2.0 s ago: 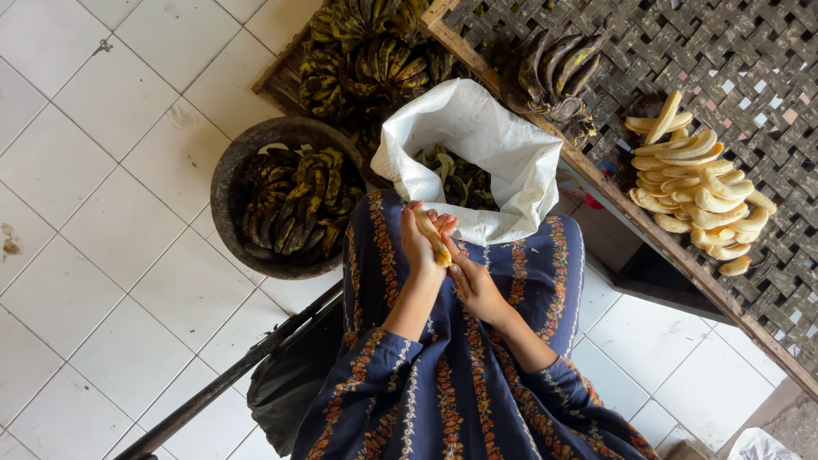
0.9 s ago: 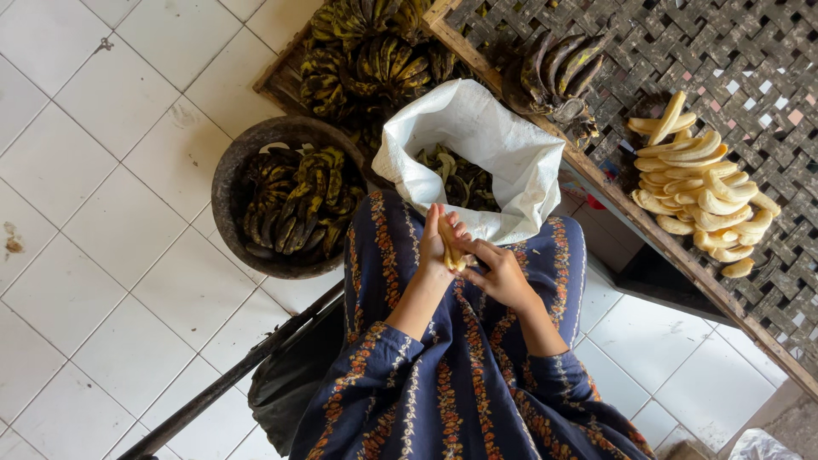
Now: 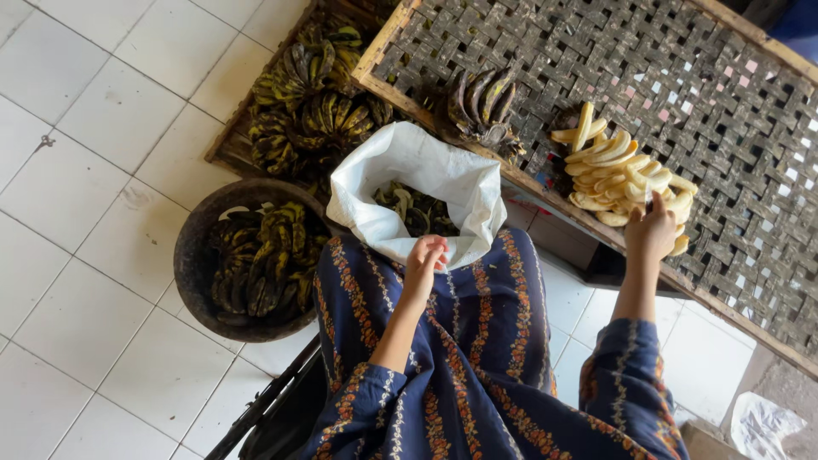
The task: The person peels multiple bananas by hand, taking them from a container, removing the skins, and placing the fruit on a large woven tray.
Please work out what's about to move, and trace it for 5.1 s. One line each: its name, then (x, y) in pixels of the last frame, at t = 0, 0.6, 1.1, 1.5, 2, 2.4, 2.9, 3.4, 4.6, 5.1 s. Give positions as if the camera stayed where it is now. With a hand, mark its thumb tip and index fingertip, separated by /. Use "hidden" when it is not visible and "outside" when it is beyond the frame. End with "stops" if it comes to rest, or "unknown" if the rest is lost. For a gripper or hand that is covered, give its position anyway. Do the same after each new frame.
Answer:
knife with teal handle: (470, 203) (485, 157) (505, 164) (526, 172) (497, 226) (433, 239) (475, 281) (460, 249) (426, 252) (459, 258)
small banana: hidden (462, 101) (456, 122) (479, 105) (454, 179) (421, 239) (419, 238) (423, 242) (400, 241) (422, 247)
left hand: (440, 246)/(445, 243) (430, 243)/(436, 242) (442, 246)/(449, 239) (443, 247)/(450, 239) (437, 240)/(442, 227) (435, 249)/(417, 233) (428, 246)/(421, 233) (433, 245)/(427, 235) (368, 228)/(387, 212) (424, 253)/(420, 218)
right hand: (634, 209)/(656, 193) (458, 142)/(452, 120) (467, 138)/(474, 121) (502, 113)/(502, 121) (479, 181)/(469, 195) (441, 250)/(435, 220) (428, 242)/(443, 231) (450, 214)/(441, 226) (421, 253)/(417, 238) (449, 233)/(439, 243)

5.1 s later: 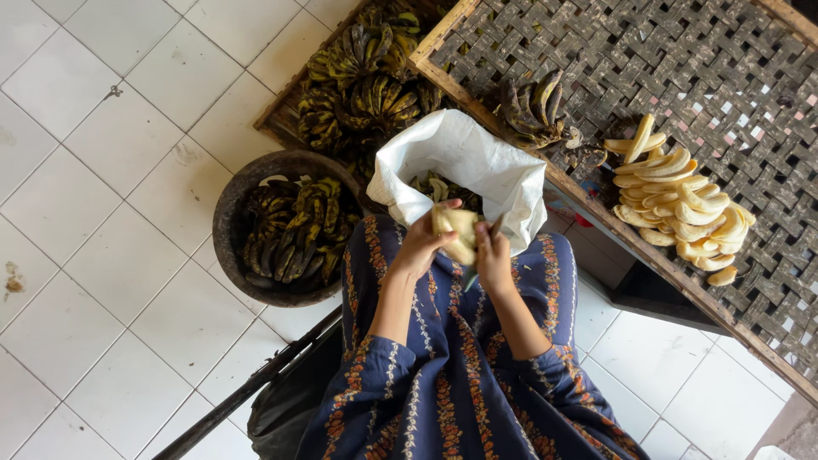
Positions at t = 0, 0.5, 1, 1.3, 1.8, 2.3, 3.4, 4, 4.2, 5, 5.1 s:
knife with teal handle: (486, 249) (494, 252) (484, 275) (447, 284) (446, 277) hidden (685, 243) (539, 157) (558, 163) (483, 238) (472, 233)
small banana: (451, 233) (447, 239) (425, 236) (423, 240) (427, 247) (445, 257) (720, 219) hidden hidden hidden hidden
small banana: hidden hidden hidden hidden hidden hidden hidden (511, 108) (518, 102) (447, 221) (451, 226)
left hand: (454, 237)/(453, 204) (459, 249)/(464, 209) (412, 204)/(426, 196) (403, 210)/(413, 211) (403, 217)/(417, 218) (430, 221)/(450, 220) (458, 229)/(475, 215) (451, 227)/(465, 218) (452, 227)/(467, 217) (458, 229)/(443, 216) (462, 232)/(450, 213)
right hand: (479, 223)/(467, 232) (510, 227)/(495, 226) (472, 256)/(465, 233) (447, 284)/(438, 256) (444, 275)/(441, 249) (454, 250)/(450, 221) (703, 220)/(724, 205) (519, 125)/(526, 120) (521, 119)/(535, 127) (477, 237)/(477, 202) (475, 241)/(477, 203)

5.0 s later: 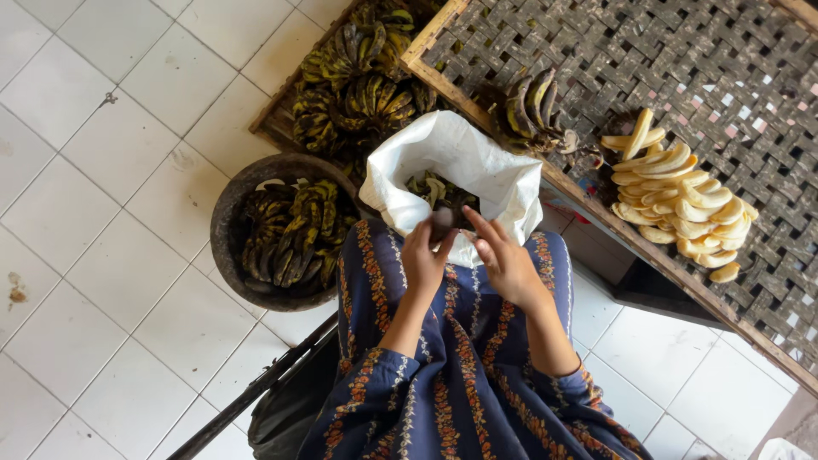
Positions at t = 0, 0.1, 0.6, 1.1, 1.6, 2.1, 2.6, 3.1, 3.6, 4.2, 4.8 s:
knife with teal handle: (476, 243) (465, 239) (488, 236) (506, 235) (454, 241) (499, 242) (490, 249) (479, 256) (501, 265) (444, 289) (465, 254)
small banana: (441, 225) (444, 231) (450, 233) (403, 224) (429, 238) (436, 238) (435, 238) (444, 248) (430, 244) (420, 243) (429, 251)
left hand: (453, 233)/(437, 220) (456, 236)/(443, 217) (454, 232)/(456, 223) (396, 216)/(401, 209) (439, 225)/(435, 211) (442, 225)/(433, 204) (425, 215)/(426, 205) (451, 250)/(448, 205) (434, 215)/(440, 198) (403, 212)/(415, 200) (411, 224)/(425, 221)
right hand: (470, 242)/(469, 207) (468, 247)/(468, 208) (471, 222)/(482, 225) (525, 198)/(509, 200) (449, 236)/(450, 239) (500, 210)/(488, 217) (449, 251)/(451, 245) (479, 228)/(461, 237) (484, 232)/(485, 211) (441, 286)/(434, 257) (442, 265)/(432, 236)

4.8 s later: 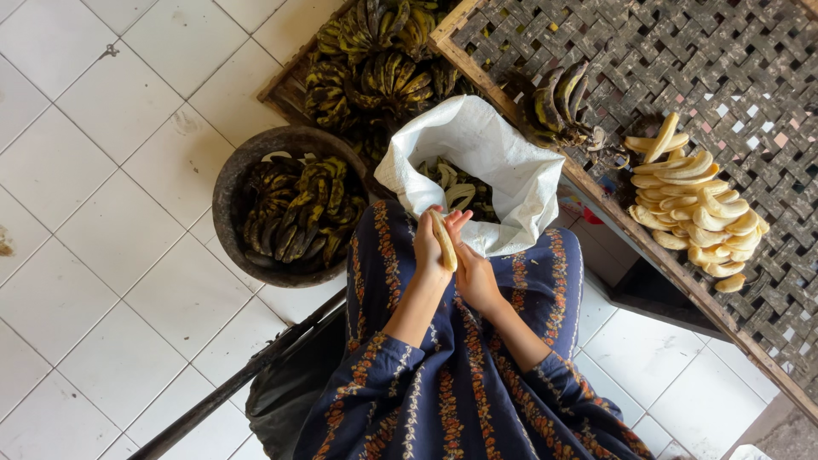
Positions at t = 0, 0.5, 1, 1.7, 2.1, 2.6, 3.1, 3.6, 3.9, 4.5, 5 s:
knife with teal handle: (480, 246) (502, 217) (523, 194) (549, 167) (592, 174) (514, 230) (524, 247) (499, 249) (485, 250) (519, 224) (463, 239)
small banana: (444, 240) (455, 247) (664, 199) (750, 216) stops
small banana: hidden hidden hidden (539, 99) (551, 107) (460, 213) (471, 216) (416, 205) (431, 215) (443, 230) (446, 239)
left hand: (425, 212)/(440, 210) (451, 215)/(463, 209) (465, 216)/(482, 209) (461, 218)/(473, 211) (465, 220)/(476, 212) (464, 214)/(473, 201) (479, 227)/(471, 207) (419, 206)/(414, 184) (400, 200)/(425, 205) (448, 208)/(447, 198) (441, 206)/(448, 204)
right hand: (455, 256)/(448, 226) (488, 211)/(497, 187) (660, 207)/(663, 205) (537, 153)/(531, 120) (559, 119)/(573, 118) (479, 213)/(467, 203) (480, 223)/(488, 204) (524, 180)/(530, 182) (463, 226)/(470, 198) (523, 197)/(512, 206) (453, 244)/(453, 248)

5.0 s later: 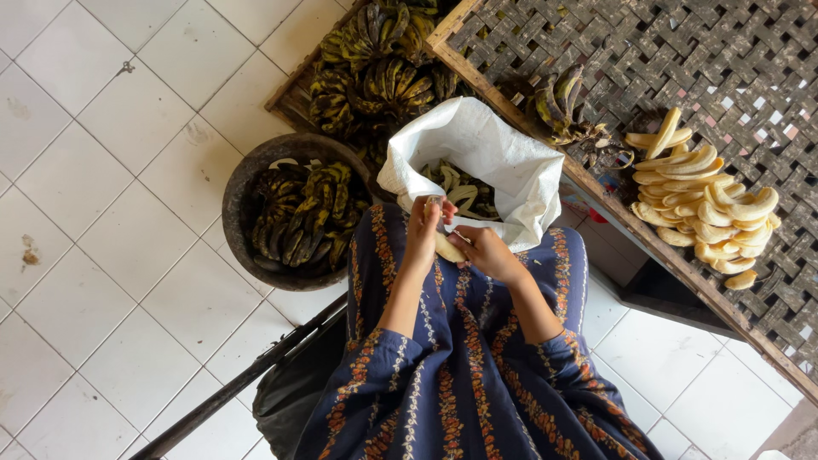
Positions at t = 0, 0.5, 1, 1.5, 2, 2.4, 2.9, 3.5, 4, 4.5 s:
knife with teal handle: (460, 235) (505, 211) (497, 234) (508, 231) (535, 236) (482, 242) (476, 263) (469, 290) (449, 277) hidden
small banana: (442, 235) (458, 237) (465, 231) (457, 252) (437, 227) (439, 232) (443, 230) (438, 230) (427, 234) (441, 244)
left hand: (436, 202)/(444, 200) (466, 237)/(468, 196) (483, 241)/(485, 208) (459, 224)/(481, 220) (433, 196)/(445, 181) (433, 197)/(435, 175) (441, 198)/(446, 184) (421, 196)/(433, 188) (407, 202)/(418, 198) (419, 209)/(434, 209)
right hand: (450, 240)/(451, 244) (499, 205)/(511, 192) (484, 222)/(480, 217) (495, 237)/(494, 238) (556, 220)/(547, 230) (463, 248)/(463, 220) (449, 253)/(451, 244) (459, 271)/(452, 241) (448, 279)/(443, 246) (454, 260)/(448, 225)

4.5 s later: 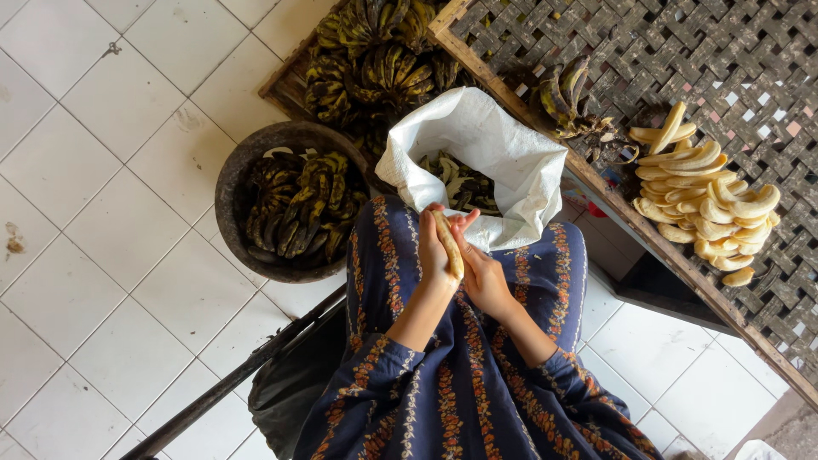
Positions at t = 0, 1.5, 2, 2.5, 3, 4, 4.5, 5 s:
knife with teal handle: hidden (590, 190) (567, 139) (581, 159) (524, 256) (516, 227) (468, 240) (457, 232)
small dark banana bunch: (569, 100) (569, 100) (571, 95) (571, 102) (587, 120) stops
small banana: (447, 244) (742, 183) stops
small banana: hidden hidden (568, 82) (567, 126) (456, 206) (411, 200) (430, 196) (433, 206)
left hand: (427, 209)/(442, 208) (465, 219)/(477, 210) (452, 215)/(461, 204) (461, 210)/(477, 198) (474, 219)/(462, 196) (398, 204)/(398, 175) (446, 209)/(424, 181) (438, 209)/(429, 190)
right hand: (461, 260)/(456, 226) (598, 167)/(603, 156) (545, 106)/(560, 99) (586, 116)/(558, 126) (534, 211)/(511, 202) (542, 191)/(525, 190) (464, 247)/(474, 206) (463, 237)/(472, 224)

